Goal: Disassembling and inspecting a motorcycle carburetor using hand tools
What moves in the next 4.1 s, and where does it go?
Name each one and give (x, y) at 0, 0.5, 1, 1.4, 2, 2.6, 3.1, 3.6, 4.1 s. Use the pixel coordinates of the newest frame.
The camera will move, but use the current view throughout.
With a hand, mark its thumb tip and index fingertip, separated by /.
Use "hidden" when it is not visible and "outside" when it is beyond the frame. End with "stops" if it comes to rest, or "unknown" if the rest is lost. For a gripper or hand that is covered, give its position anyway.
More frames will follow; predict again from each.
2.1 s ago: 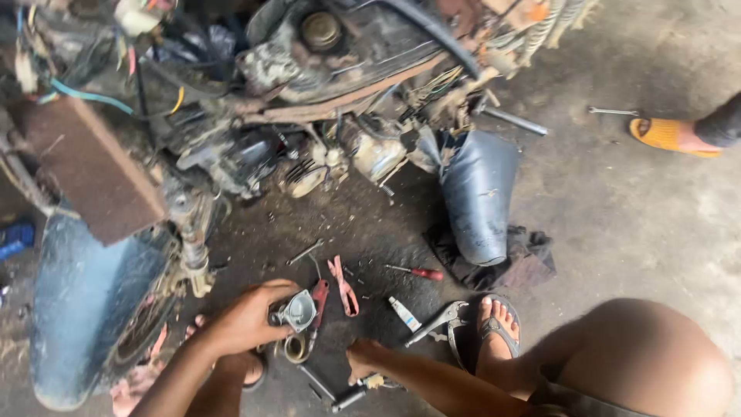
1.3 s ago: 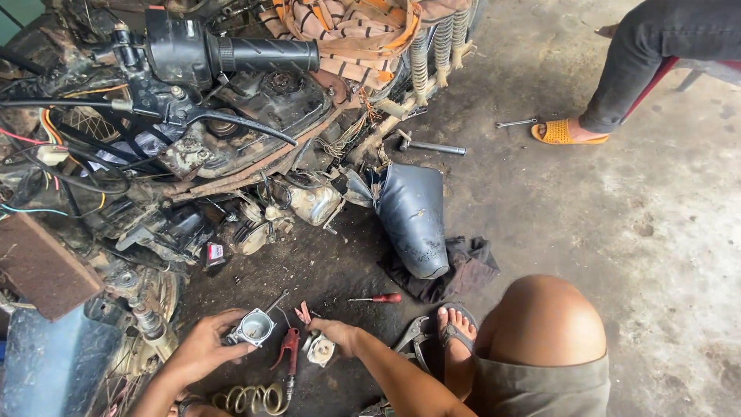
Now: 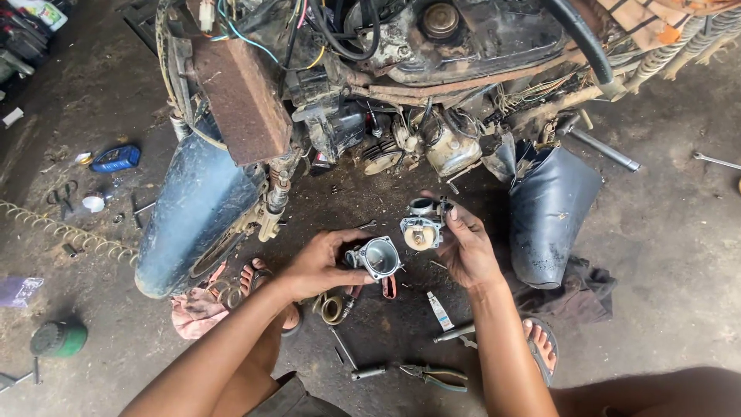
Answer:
silver carburetor float bowl: (379, 257) (385, 261) (381, 246) (373, 233) (360, 233) (356, 236) (352, 237) stops
carburetor body with cream float: (423, 227) (421, 226) (392, 210) (381, 197) (364, 196) (355, 201) (347, 203) (341, 206) (340, 208)
left hand: (364, 276)/(367, 239) (370, 281)/(374, 239) (373, 267)/(371, 229) (380, 260)/(364, 223) (374, 248)/(351, 217) (373, 246)/(351, 217) (371, 245)/(345, 216) (367, 241)/(343, 217) (364, 240)/(341, 219)
right hand: (447, 209)/(427, 195) (440, 211)/(429, 184) (393, 226)/(403, 175) (375, 215)/(389, 162) (355, 216)/(368, 161) (343, 223)/(355, 168) (337, 224)/(347, 171) (330, 226)/(336, 174) (331, 227)/(336, 177)

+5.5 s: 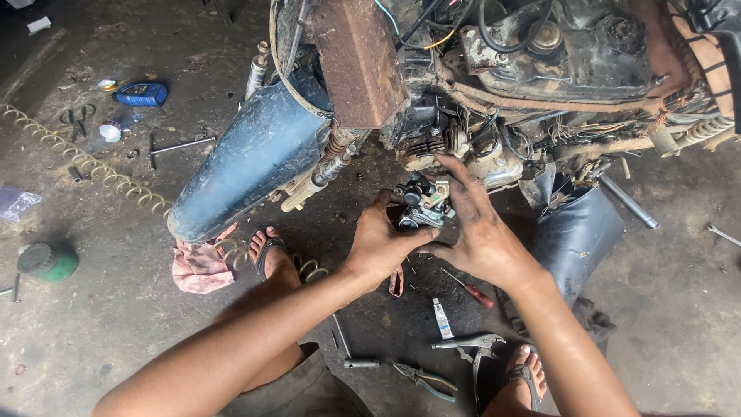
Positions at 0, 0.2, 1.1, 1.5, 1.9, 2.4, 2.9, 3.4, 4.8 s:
silver carburetor float bowl: (412, 224) (414, 225) (417, 243) (414, 242) (416, 249) (415, 243) (410, 243) (392, 229) (389, 234)
carburetor body with cream float: (424, 202) (426, 205) (422, 221) (416, 220) (416, 225) (415, 221) (412, 221) (389, 205) (390, 209)
left hand: (437, 232)/(418, 207) (441, 235)/(420, 208) (436, 243)/(417, 211) (446, 237)/(409, 203) (422, 244)/(412, 210) (435, 236)/(405, 209) (425, 233)/(406, 216) (403, 224)/(393, 216) (404, 221)/(398, 226)
right hand: (425, 246)/(447, 174) (423, 238)/(431, 175) (409, 250)/(418, 221) (410, 248)/(417, 215) (416, 259)/(421, 216) (416, 247)/(415, 215) (415, 244)/(414, 224) (418, 243)/(423, 242) (408, 226)/(415, 220)

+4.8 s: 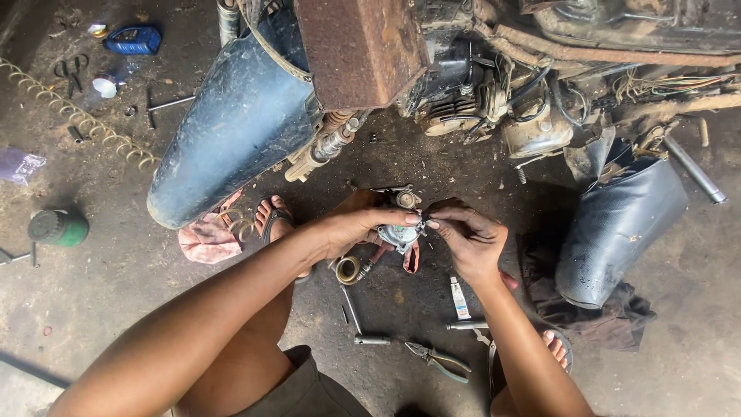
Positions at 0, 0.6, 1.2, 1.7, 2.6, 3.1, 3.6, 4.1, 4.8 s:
silver carburetor float bowl: (401, 233) (400, 231) (401, 216) (386, 203) (401, 198) (394, 209) (398, 206) (405, 210) (428, 210)
carburetor body with cream float: (403, 202) (400, 199) (391, 192) (373, 182) (385, 183) (382, 190) (381, 189) (398, 187) (419, 188)
red-handled screwdriver: (508, 280) (508, 280) (508, 280) (508, 280) (508, 280) (508, 280) (508, 280) (488, 261) (588, 197)
left hand: (420, 223)/(413, 220) (418, 216)/(413, 218) (414, 200)/(404, 202) (391, 185)/(382, 195) (410, 180)/(394, 191) (408, 187)/(391, 198) (411, 183)/(390, 193) (423, 198)/(401, 199) (447, 198)/(422, 198)
right hand: (426, 223)/(434, 217) (424, 221)/(424, 216) (424, 240)/(430, 238) (428, 192)/(433, 189) (391, 219)/(388, 223) (396, 218)/(395, 218) (400, 230)/(398, 223) (488, 268)/(504, 264) (655, 190)/(613, 194)

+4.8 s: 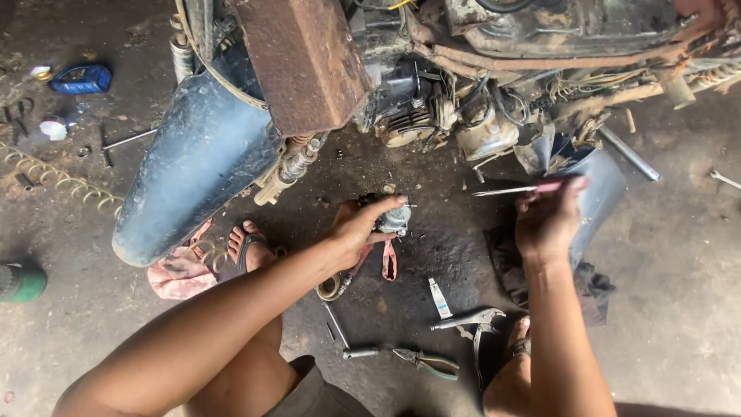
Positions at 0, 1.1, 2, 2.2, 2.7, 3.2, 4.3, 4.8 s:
silver carburetor float bowl: (394, 217) (420, 245) (417, 250) (416, 252) hidden hidden (414, 249) (414, 254)
carburetor body with cream float: (383, 197) (410, 220) (409, 221) hidden hidden hidden (410, 224) (409, 226)
red-handled screwdriver: (534, 188) (484, 219) (462, 228) (460, 223) (443, 228) (453, 227) stops
left hand: (409, 203)/(387, 206) (438, 223)/(425, 228) (435, 223)/(424, 235) (439, 220)/(424, 236) (428, 224)/(422, 240) (427, 225)/(429, 230) (435, 224)/(427, 234) (439, 227)/(428, 237)
right hand: (585, 175)/(554, 182) (447, 233)/(452, 219) (427, 246)/(437, 241) (428, 245)/(431, 247) (426, 249)/(437, 244) (426, 250)/(441, 247) (428, 248)/(433, 251) (424, 249)/(434, 242)

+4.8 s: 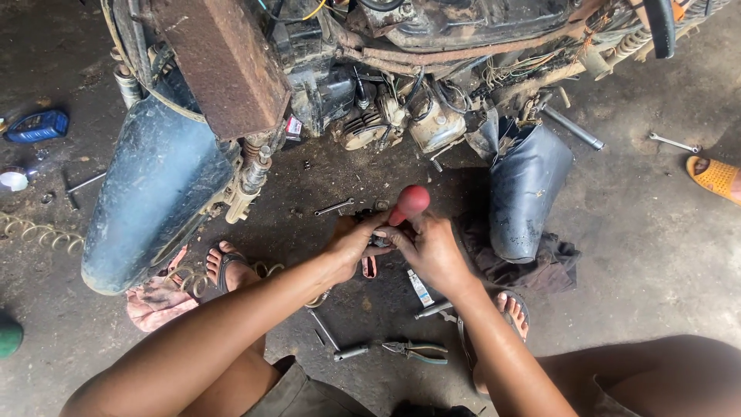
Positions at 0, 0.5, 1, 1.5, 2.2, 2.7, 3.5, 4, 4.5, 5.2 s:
red-handled screwdriver: (405, 208) (462, 182) (432, 184) (402, 206) (419, 193) (421, 206) (414, 206) (415, 200) (410, 200) (432, 201)
left hand: (398, 211)/(391, 223) (394, 236)/(388, 238) (398, 234)/(395, 229) (396, 228)/(390, 226) (402, 234)/(390, 232) (399, 225)/(388, 226) stops
right hand: (383, 231)/(392, 224) (424, 202)/(432, 200) (413, 206)/(419, 207) (398, 224)/(419, 217) (405, 216)/(417, 214) (402, 219)/(413, 218) (401, 221)/(411, 212) (402, 215)/(411, 213) (402, 219)/(417, 199) (409, 215)/(428, 195)

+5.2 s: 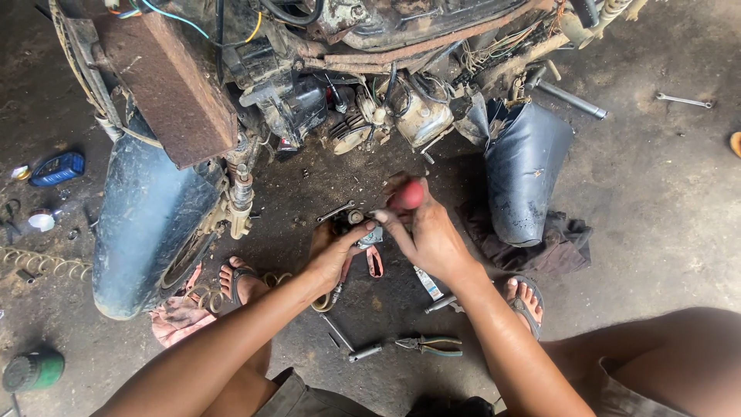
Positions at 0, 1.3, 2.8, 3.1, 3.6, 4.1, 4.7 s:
silver carburetor float bowl: (370, 235) (320, 237) (346, 258) (351, 259) (321, 233) (302, 227) (301, 228)
carburetor body with cream float: (352, 220) (310, 221) (354, 240) (359, 237) (324, 213) (298, 206) (298, 207)
red-handled screwdriver: (404, 199) (372, 249) (385, 249) (390, 250) (361, 259) (344, 263) (345, 272)
left hand: (383, 225)/(367, 216) (335, 248)/(292, 216) (357, 269)/(352, 216) (382, 280)/(362, 210) (339, 236)/(317, 189) (325, 226)/(292, 183) (322, 225)/(285, 187)
right hand: (384, 215)/(400, 194) (381, 267)/(381, 256) (373, 256)/(368, 264) (381, 252)/(383, 271) (369, 276)/(363, 253) (353, 283)/(351, 254) (353, 279)/(336, 277)

